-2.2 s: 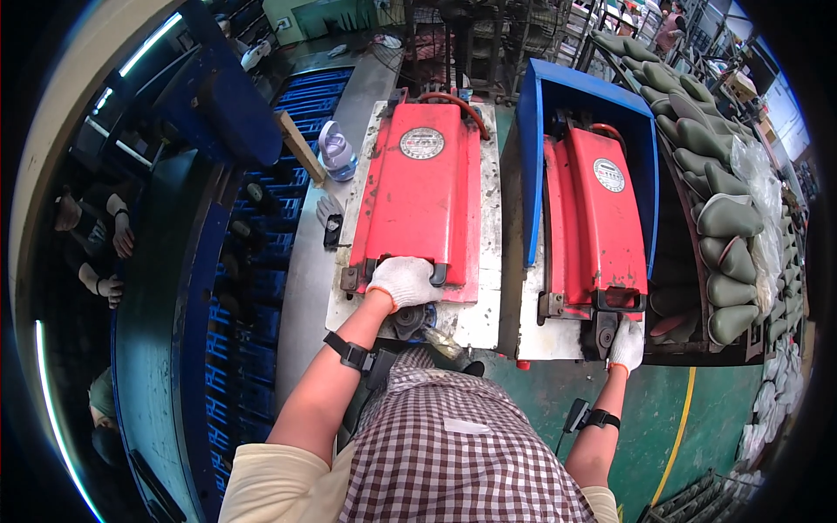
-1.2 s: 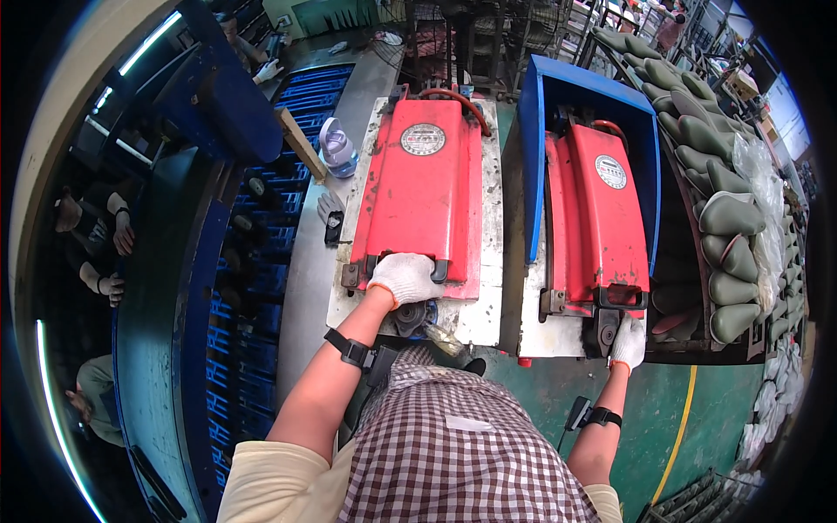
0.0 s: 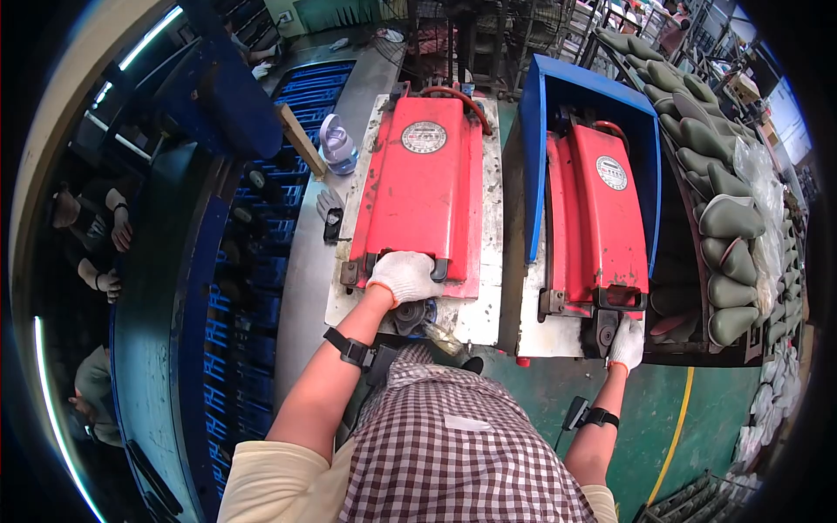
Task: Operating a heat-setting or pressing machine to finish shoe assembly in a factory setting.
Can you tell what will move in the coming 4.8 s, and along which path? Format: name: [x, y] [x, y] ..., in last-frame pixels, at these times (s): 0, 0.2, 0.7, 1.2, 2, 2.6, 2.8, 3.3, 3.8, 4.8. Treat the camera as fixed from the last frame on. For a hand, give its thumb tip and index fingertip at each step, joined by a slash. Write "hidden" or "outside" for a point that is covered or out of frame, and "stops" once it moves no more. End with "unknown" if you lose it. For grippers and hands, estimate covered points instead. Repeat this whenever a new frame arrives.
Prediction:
red press lid with grey round label: [421, 191] [421, 192] [420, 192] [424, 189] [416, 195] [415, 175] [416, 131] [479, 106] stops
metal cam latch with tape-wrapped handle: [426, 326] [426, 326] [426, 326] [426, 326] [420, 335] [395, 328] stops
black shoe on a last: hidden hidden hidden hidden hidden hidden [394, 246] [355, 247] [253, 341] [230, 316]
left hand: [441, 290]/[422, 279] [441, 290]/[421, 279] [441, 290]/[421, 278] [442, 290]/[423, 279] [454, 291]/[425, 281] [436, 198]/[436, 170] [409, 150]/[400, 87] [320, 287]/[343, 275] [246, 324]/[248, 328] [223, 382]/[232, 383]
right hand: [628, 315]/[629, 320] [627, 315]/[629, 321] [627, 315]/[629, 321] [645, 317]/[639, 320] [408, 347]/[414, 361] [415, 286]/[422, 274] [398, 237]/[423, 199] [378, 271]/[390, 240] [421, 301]/[419, 286] [433, 300]/[433, 290]

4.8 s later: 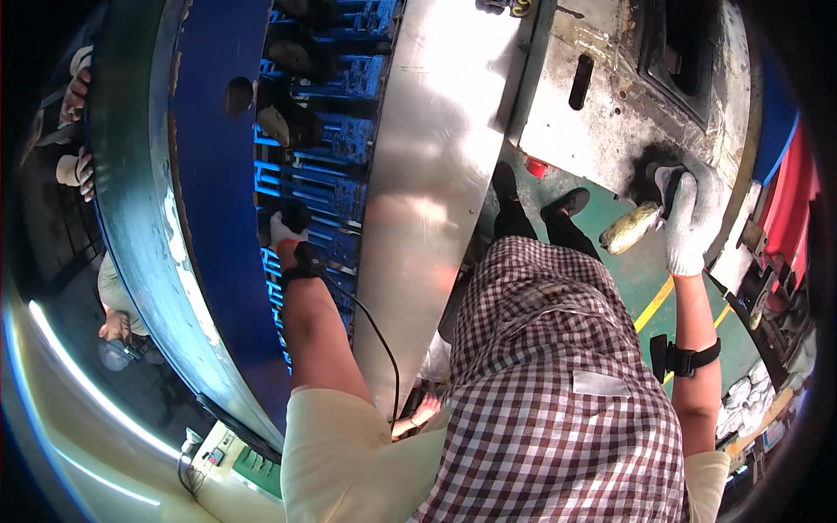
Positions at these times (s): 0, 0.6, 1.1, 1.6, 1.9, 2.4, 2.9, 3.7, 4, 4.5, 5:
red press lid with white round label: [789, 216] [789, 216] [789, 216] [789, 216] [789, 216] [789, 216] [789, 216] [789, 216] [789, 216] [789, 216] [801, 180]
metal cam latch with tape-wrapped handle: [650, 209] [650, 209] [650, 209] [650, 209] [650, 209] [663, 205] [693, 207] stops
dark cam latch with tape-wrapped handle: [762, 306] [762, 306] [762, 306] [762, 306] [762, 306] [762, 306] [762, 306] [762, 306] [762, 306] [754, 293] [772, 319]
black shoe on a last: [282, 218] [486, 158] hidden hidden hidden hidden hidden hidden hidden hidden hidden
left hand: [276, 209]/[288, 206] [444, 240]/[465, 185] unknown
right hand: [686, 176]/[686, 158] [604, 233]/[616, 153] [688, 32]/[717, 14] [672, 42]/[703, 28] [702, 216]/[694, 209] [634, 224]/[590, 196] [702, 249]/[697, 237] [757, 288]/[751, 286] [755, 289]/[750, 284] [752, 296]/[742, 292] [745, 298]/[754, 288]

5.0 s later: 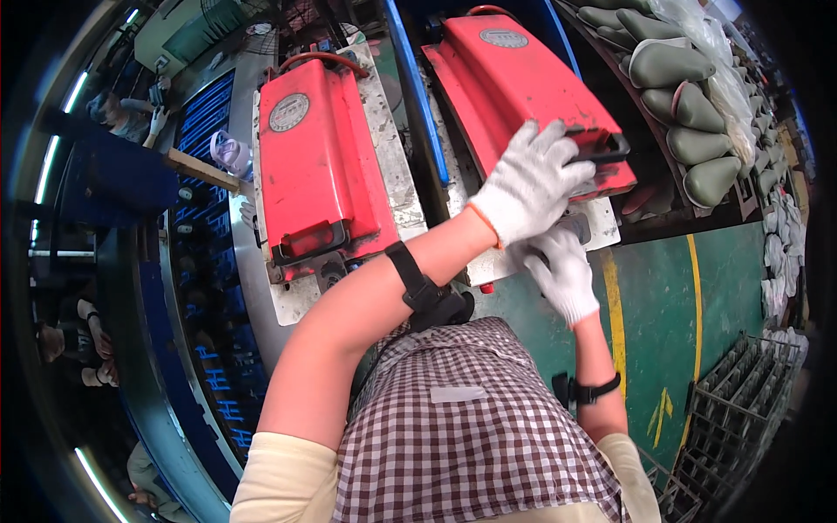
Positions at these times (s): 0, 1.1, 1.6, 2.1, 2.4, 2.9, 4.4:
red press lid with white round label: [523, 98] [520, 8] stops
dark cam latch with tape-wrapped handle: [560, 238] [532, 257] stops
black shoe on a last: hidden [303, 289] [251, 353] [221, 359] [244, 370] [221, 363] hidden
left hand: [561, 190]/[587, 168] [275, 286]/[239, 233] [230, 340]/[214, 326] [252, 372]/[269, 339] [254, 382]/[260, 375] [242, 375]/[226, 386] [342, 379]/[322, 381]
right hand: [533, 260]/[535, 242] [420, 282]/[380, 258] [354, 290]/[330, 304] [271, 362]/[275, 331] [319, 310]/[295, 292] [377, 282]/[361, 261] [383, 289]/[379, 273]

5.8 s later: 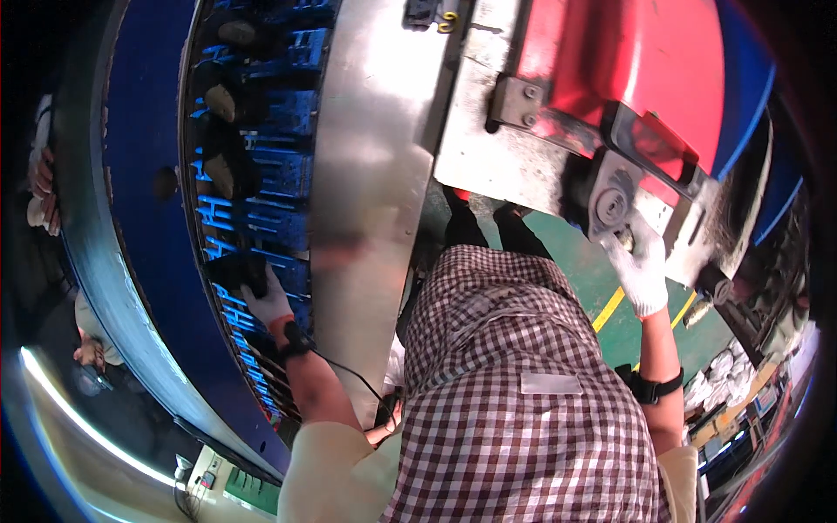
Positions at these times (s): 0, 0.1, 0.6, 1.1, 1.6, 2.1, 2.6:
black shoe on a last: [238, 272] [243, 283] [507, 181] [773, 213] [741, 172] [724, 201] hidden
left hand: [236, 297]/[238, 284] [255, 295]/[261, 277] [492, 330]/[482, 237] unknown
right hand: [603, 236]/[610, 218] [600, 233]/[608, 214] [625, 359]/[673, 236] [757, 218]/[780, 208] [729, 178]/[753, 161] [746, 270]/[752, 260] [676, 316]/[660, 293]

